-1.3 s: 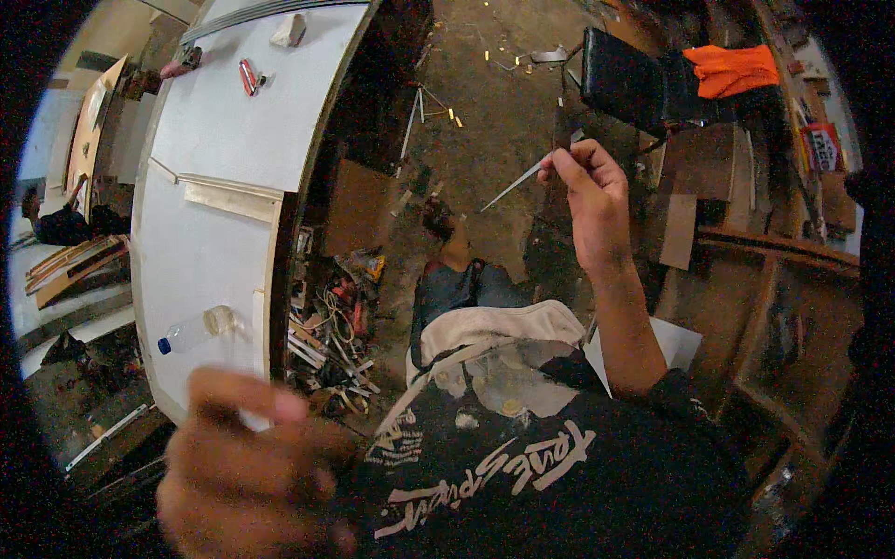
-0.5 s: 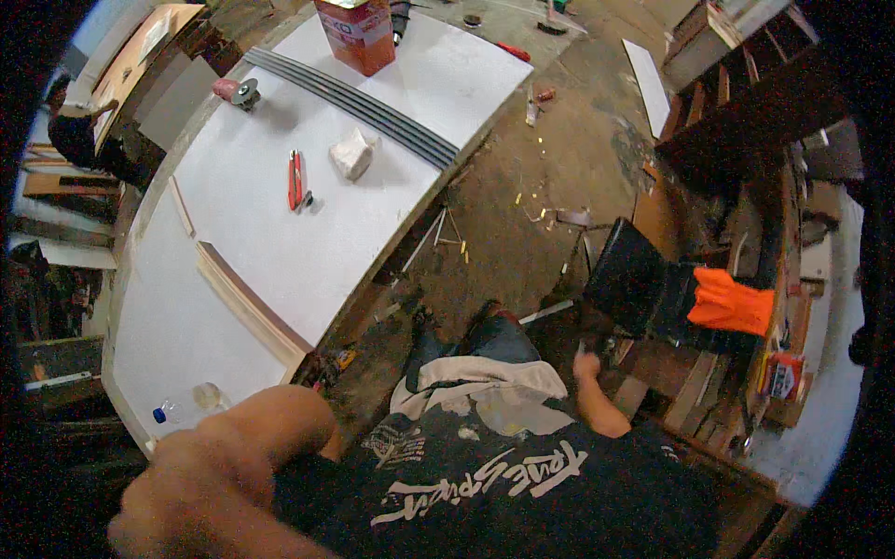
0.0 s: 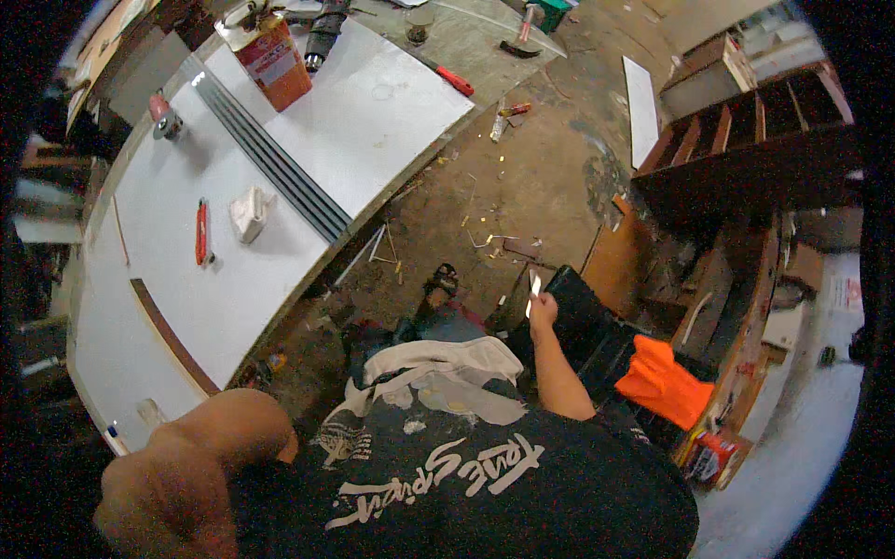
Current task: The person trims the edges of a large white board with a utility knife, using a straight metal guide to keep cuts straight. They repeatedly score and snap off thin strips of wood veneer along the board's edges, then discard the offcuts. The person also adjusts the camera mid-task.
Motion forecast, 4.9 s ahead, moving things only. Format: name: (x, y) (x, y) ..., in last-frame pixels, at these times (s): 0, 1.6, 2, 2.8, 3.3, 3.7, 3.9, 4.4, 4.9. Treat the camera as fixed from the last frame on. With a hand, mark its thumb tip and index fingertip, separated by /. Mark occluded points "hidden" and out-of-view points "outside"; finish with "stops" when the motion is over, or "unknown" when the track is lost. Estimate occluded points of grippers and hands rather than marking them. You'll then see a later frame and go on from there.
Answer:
long metal knife blade: (533, 293) (508, 241) (516, 249) (515, 235) (509, 235) (514, 226) (523, 228) (525, 224) (416, 142)
knife slider with round knob: (210, 257) (210, 257) hidden hidden hidden (226, 269) (221, 266) (216, 243) (216, 170)
right hand: (533, 295)/(533, 301) (514, 238)/(518, 239) (523, 249)/(527, 250) (515, 236)/(519, 242) (523, 231)/(514, 236) (512, 230)/(515, 233) (520, 231)/(522, 234) (525, 225)/(528, 232) (411, 154)/(416, 153)

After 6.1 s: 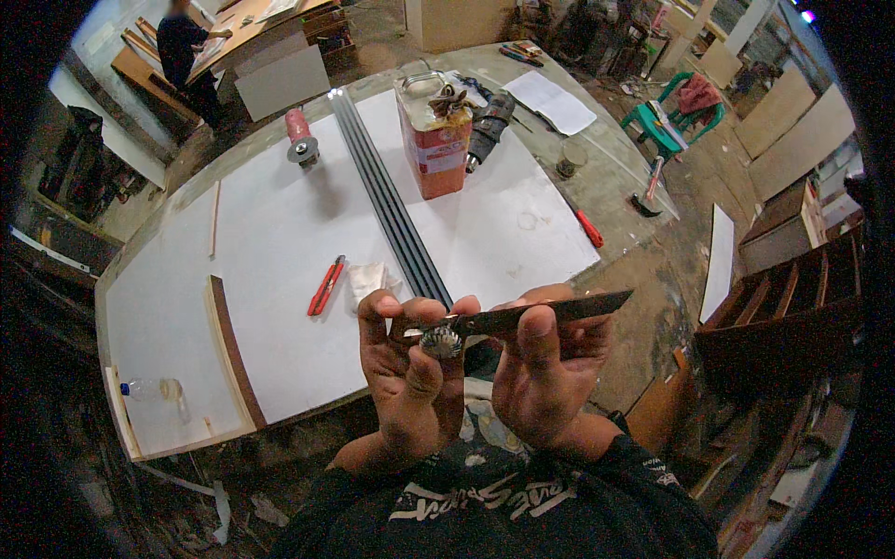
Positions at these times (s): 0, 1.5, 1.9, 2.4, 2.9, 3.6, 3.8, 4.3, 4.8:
red utility knife: (326, 286) (326, 286) (326, 286) (328, 291) (346, 246) (459, 232) (399, 223) (388, 257) (407, 283)
long metal knife blade: (538, 312) (537, 289) (554, 295) (542, 296) (596, 292) (626, 272) (593, 258) (506, 290) (480, 373)
knife slider with round knob: (441, 340) (483, 304) (513, 312) (502, 316) (552, 304) (564, 283) (527, 276) (473, 334) (482, 424)
left hand: (416, 367)/(381, 305) (468, 309)/(463, 288) (357, 297)/(332, 290) (333, 314)/(311, 304) (347, 283)/(331, 268) (421, 269)/(395, 239) (446, 261)/(433, 233) (449, 269)/(426, 246) (437, 285)/(444, 284)
right hand: (534, 316)/(539, 308) (523, 289)/(540, 298) (542, 296)/(555, 301) (530, 297)/(540, 301) (594, 288)/(601, 296) (634, 276)/(646, 266) (593, 259)/(609, 257) (499, 288)/(518, 295) (475, 389)/(494, 381)

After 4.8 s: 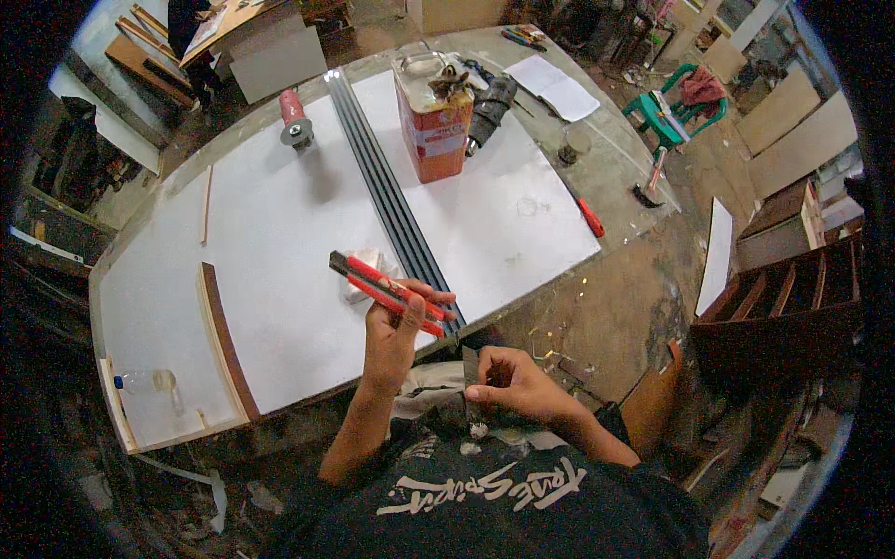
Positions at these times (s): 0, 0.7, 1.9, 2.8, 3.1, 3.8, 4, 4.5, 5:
red utility knife: (389, 292) (417, 314) (436, 317) (457, 326) (455, 331) (457, 329) (456, 328) (439, 309) (481, 314)
long metal knife blade: (471, 377) (463, 399) (456, 402) (470, 401) (469, 405) (468, 406) (469, 403) (473, 383) hidden
knife slider with round knob: (477, 429) (474, 443) (466, 443) (478, 440) (478, 443) (481, 445) (483, 442) (491, 419) (477, 369)
left hand: (420, 294)/(428, 290) (426, 301)/(454, 326) (439, 315)/(456, 341) (458, 331)/(473, 350) (457, 335)/(473, 349) (458, 342)/(472, 353) (455, 335)/(469, 347) (455, 317)/(472, 332) (450, 311)/(465, 326)
right hand: (467, 395)/(486, 384) (460, 413)/(479, 403) (450, 417)/(463, 407) (467, 410)/(483, 404) (469, 413)/(478, 408) (481, 438)/(480, 423) (483, 429)/(481, 413) (490, 406)/(499, 385) (484, 357)/(481, 347)

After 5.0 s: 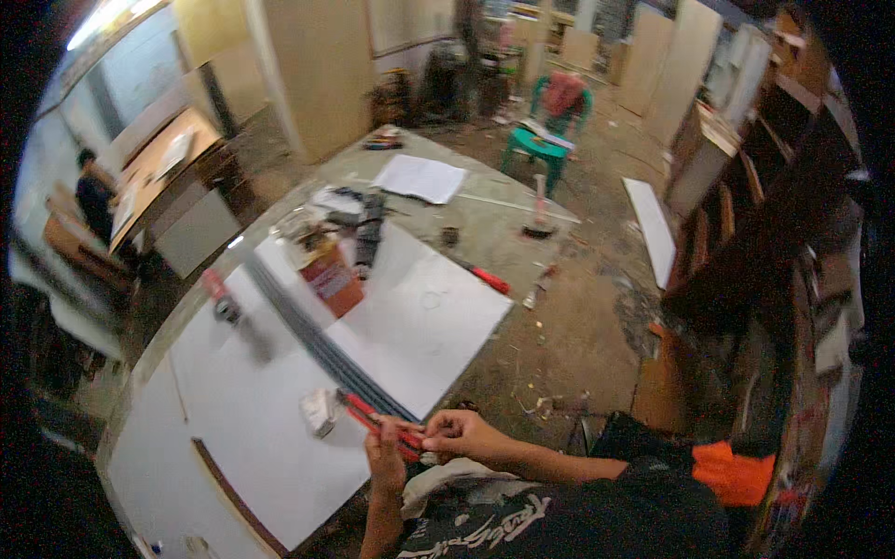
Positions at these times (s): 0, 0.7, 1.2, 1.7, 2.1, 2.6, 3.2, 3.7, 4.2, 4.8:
red utility knife: (378, 421) (373, 412) (371, 410) (378, 409) (402, 399) (353, 401) (350, 403) (348, 426) (377, 399) (390, 388)
knife slider with round knob: (427, 456) (408, 432) (399, 436) (406, 437) (412, 431) hidden hidden hidden hidden hidden
left hand: (381, 419)/(403, 425) (378, 406)/(395, 412) (368, 408)/(386, 405) (378, 413)/(398, 416) (391, 412)/(419, 414) (360, 423)/(386, 421) (356, 411)/(379, 406) (360, 441)/(386, 439) (362, 412)/(398, 426) (386, 405)/(402, 414)
right hand: (426, 445)/(424, 437) (423, 443)/(424, 423) (408, 446)/(416, 432) (417, 446)/(429, 437) (420, 438)/(413, 420) (369, 436)/(371, 424) (352, 417)/(383, 413) (367, 446)/(364, 429) (394, 425)/(391, 409) (394, 412)/(403, 406)

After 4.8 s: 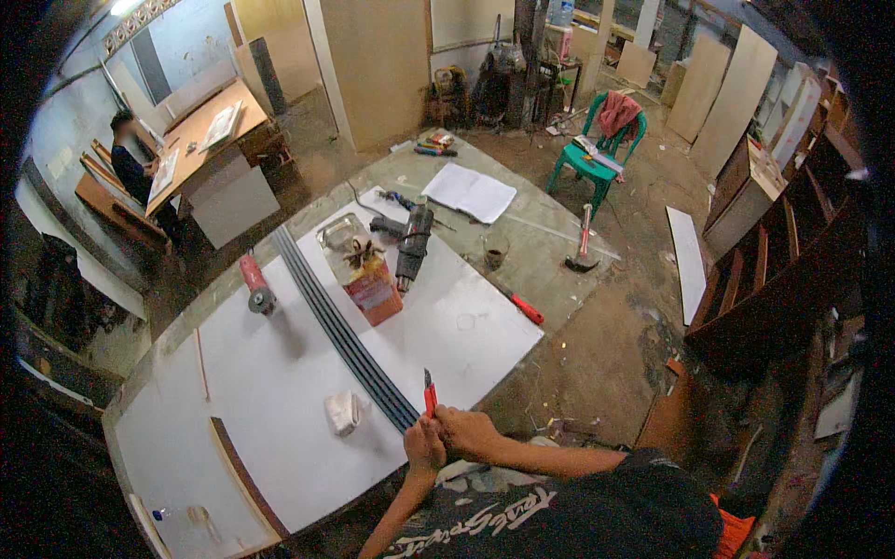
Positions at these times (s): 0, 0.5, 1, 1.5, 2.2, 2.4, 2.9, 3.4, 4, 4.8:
red utility knife: (429, 401) (416, 405) (408, 410) (424, 406) (422, 431) (422, 448) (372, 508) (308, 523) (277, 517) (317, 460)
long metal knife blade: (427, 376) (408, 378) (397, 384) (415, 382) hidden hidden hidden (288, 505) hidden hidden
left hand: (425, 418)/(437, 425) (415, 423)/(425, 423) (407, 426)/(425, 436) (433, 420)/(437, 421) (437, 441)/(432, 436) (435, 460)/(431, 453) (403, 522)/(376, 508) (320, 543)/(304, 529) (277, 522)/(279, 507) (264, 495)/(254, 489)
right hand: (432, 425)/(439, 418) (419, 423)/(437, 428) (419, 431)/(432, 429) (430, 426)/(446, 426) (438, 447)/(438, 440) (436, 466)/(432, 454) (374, 518)/(383, 520) (316, 523)/(329, 528) (281, 517)/(294, 516) (318, 449)/(329, 443)

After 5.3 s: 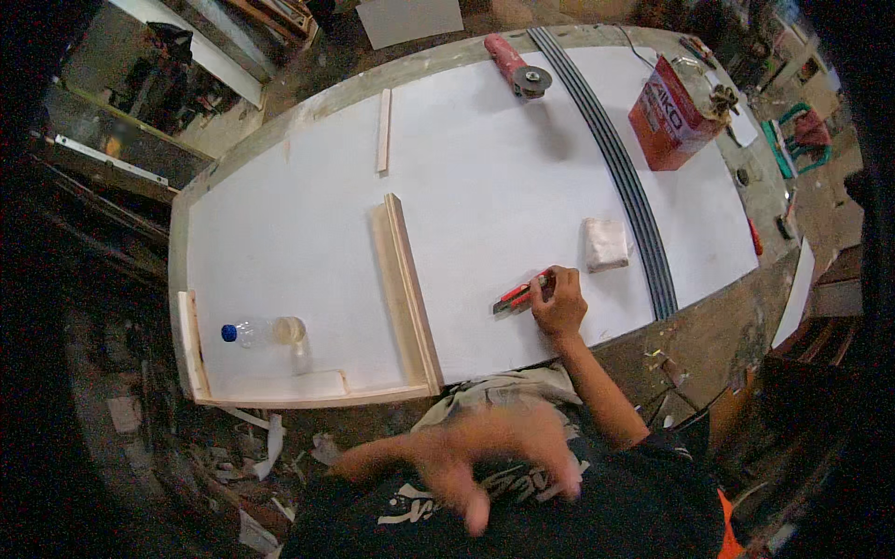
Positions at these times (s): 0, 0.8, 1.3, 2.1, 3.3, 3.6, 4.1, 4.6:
left hand: (448, 527)/(550, 483) outside (446, 323)/(404, 289) (418, 214)/(387, 188) (404, 209)/(386, 191) stops

